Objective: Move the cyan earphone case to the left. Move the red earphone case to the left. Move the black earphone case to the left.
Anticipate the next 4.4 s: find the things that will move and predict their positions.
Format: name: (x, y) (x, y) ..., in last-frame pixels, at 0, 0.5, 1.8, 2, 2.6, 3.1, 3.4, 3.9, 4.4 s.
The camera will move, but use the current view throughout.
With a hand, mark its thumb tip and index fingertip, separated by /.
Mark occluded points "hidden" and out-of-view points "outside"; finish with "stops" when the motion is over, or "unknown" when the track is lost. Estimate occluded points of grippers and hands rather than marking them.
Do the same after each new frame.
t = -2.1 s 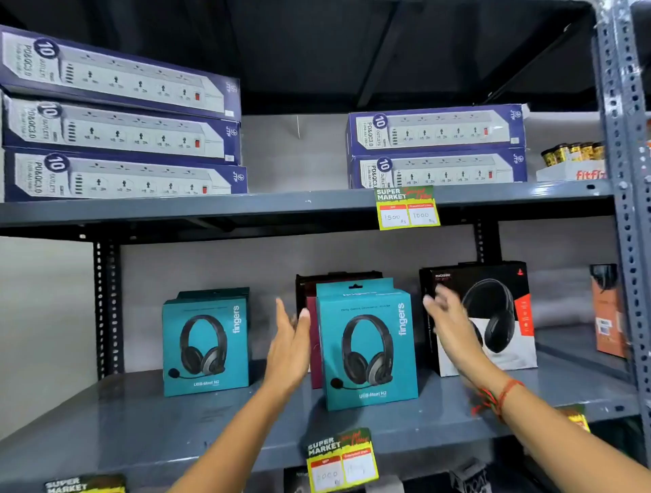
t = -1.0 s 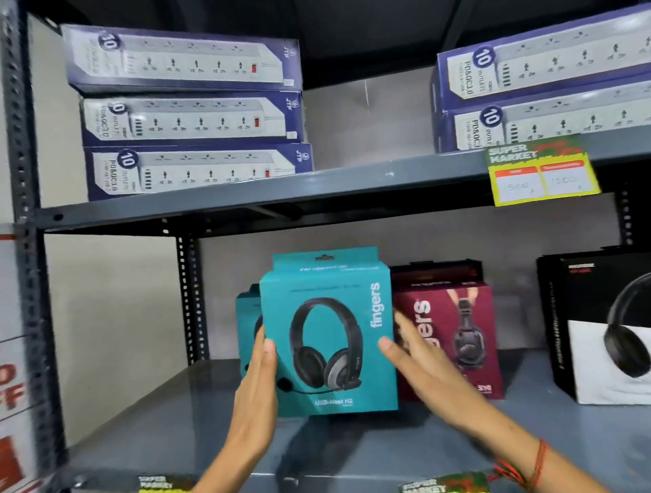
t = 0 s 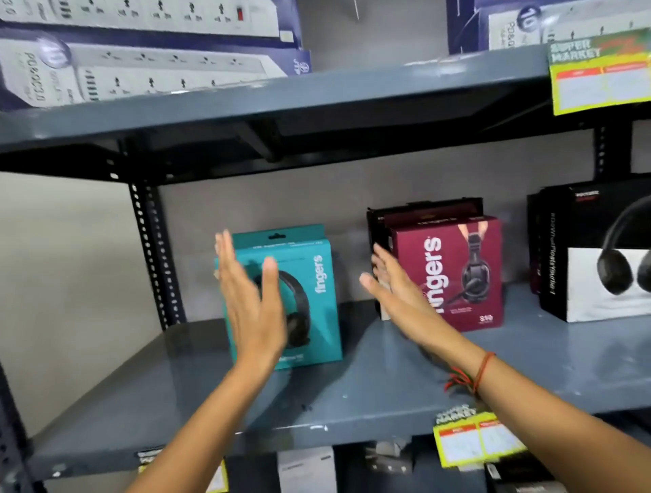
maroon Fingers headset box: (449, 274) (440, 280) (321, 317) stops
black and white Rockerz headphone box: (600, 251) (600, 251) (600, 251) (600, 251) (609, 252) (599, 250) (591, 251) (471, 266) (457, 265)
left hand: (277, 256)/(235, 231) (411, 252)/(422, 258) (337, 290)/(272, 253) (462, 239)/(405, 194) (570, 227)/(539, 232) (573, 218)/(558, 246) (549, 206)/(546, 247) (415, 230)/(396, 247) (399, 240)/(386, 255)
right hand: (365, 271)/(380, 238) (490, 242)/(484, 240) (422, 276)/(422, 247) (503, 238)/(506, 210) outside outside outside (556, 232)/(523, 237) (519, 242)/(507, 228)

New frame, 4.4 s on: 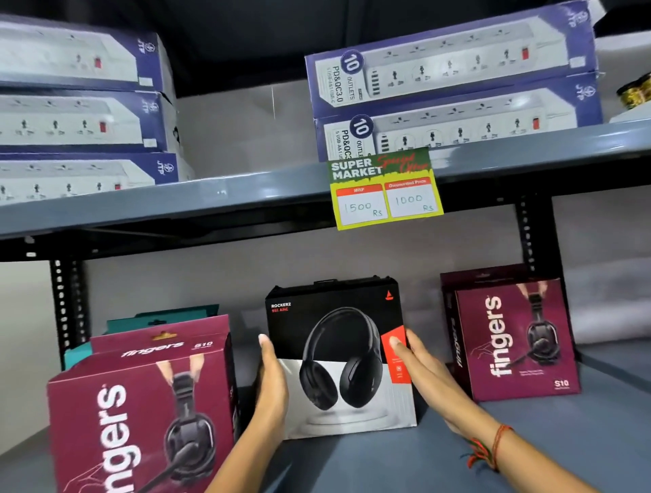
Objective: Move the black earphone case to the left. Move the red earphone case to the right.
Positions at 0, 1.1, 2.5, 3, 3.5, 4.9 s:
maroon Fingers headset box: (142, 417) (193, 410) (554, 356) (536, 353) (542, 358) (524, 366)
left hand: (266, 332)/(276, 341) (32, 389)/(102, 423) (515, 341)/(484, 332) (552, 424)/(489, 367) (567, 418)/(496, 367) (313, 391)/(266, 362)
right hand: (392, 337)/(390, 318) (244, 359)/(251, 353) (637, 314)/(584, 308) (589, 399)/(555, 358) (587, 395)/(558, 358) (373, 366)/(389, 338)

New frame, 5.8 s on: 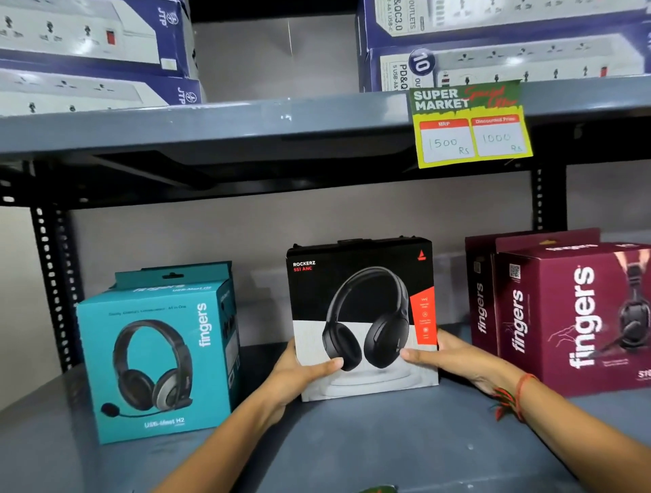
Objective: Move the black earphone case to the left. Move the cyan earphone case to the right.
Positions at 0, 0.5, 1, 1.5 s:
teal Fingers headset box: (157, 361) (157, 361) (157, 361) (191, 356)
left hand: (343, 370)/(319, 341) (354, 367)/(307, 330) (160, 353)/(54, 312) (134, 413)/(146, 368)
right hand: (400, 359)/(396, 332) (404, 336)/(430, 294) (194, 386)/(241, 293) (170, 399)/(191, 366)

